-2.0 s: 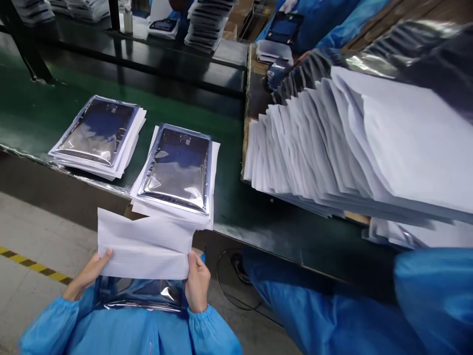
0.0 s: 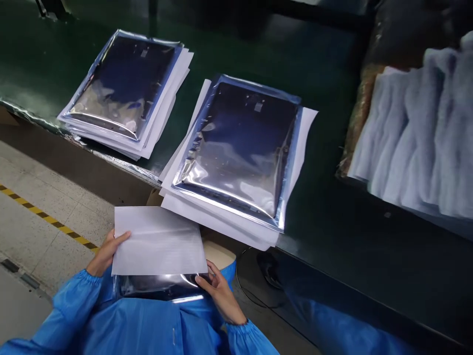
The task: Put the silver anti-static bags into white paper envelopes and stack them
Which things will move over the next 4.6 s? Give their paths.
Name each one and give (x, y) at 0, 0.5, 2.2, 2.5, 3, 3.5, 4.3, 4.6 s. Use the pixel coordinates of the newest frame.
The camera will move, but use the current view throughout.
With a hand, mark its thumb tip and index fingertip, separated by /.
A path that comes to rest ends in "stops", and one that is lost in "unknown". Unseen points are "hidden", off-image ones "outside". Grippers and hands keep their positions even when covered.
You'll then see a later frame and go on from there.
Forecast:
white paper envelope: (159, 242) (154, 244) (149, 254) (156, 246) (157, 255) (163, 247) (156, 277) (157, 266)
silver anti-static bag: (157, 284) (154, 284) (154, 297) (169, 283) (172, 286) (165, 286) (155, 280) (157, 271)
left hand: (130, 231)/(129, 227) (118, 227)/(122, 228) (109, 239)/(111, 241) (115, 234)/(121, 233) (113, 251)/(116, 248) (138, 238)/(133, 223) (122, 283)/(123, 284) (124, 274)/(124, 261)
right hand: (195, 278)/(195, 262) (189, 289)/(194, 277) (192, 274)/(190, 264) (186, 272)/(186, 263) (184, 277)/(181, 277) (219, 233)/(209, 233) (202, 288)/(196, 280) (197, 294)/(193, 267)

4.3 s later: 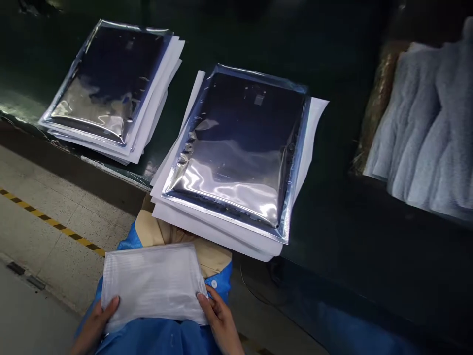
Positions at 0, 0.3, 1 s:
white paper envelope: (153, 284) (154, 273) (119, 264)
left hand: (119, 292)/(120, 291) (120, 283)/(121, 268) (28, 290)/(60, 271)
right hand: (201, 296)/(195, 286) (194, 305)/(192, 274) (148, 282)/(154, 255)

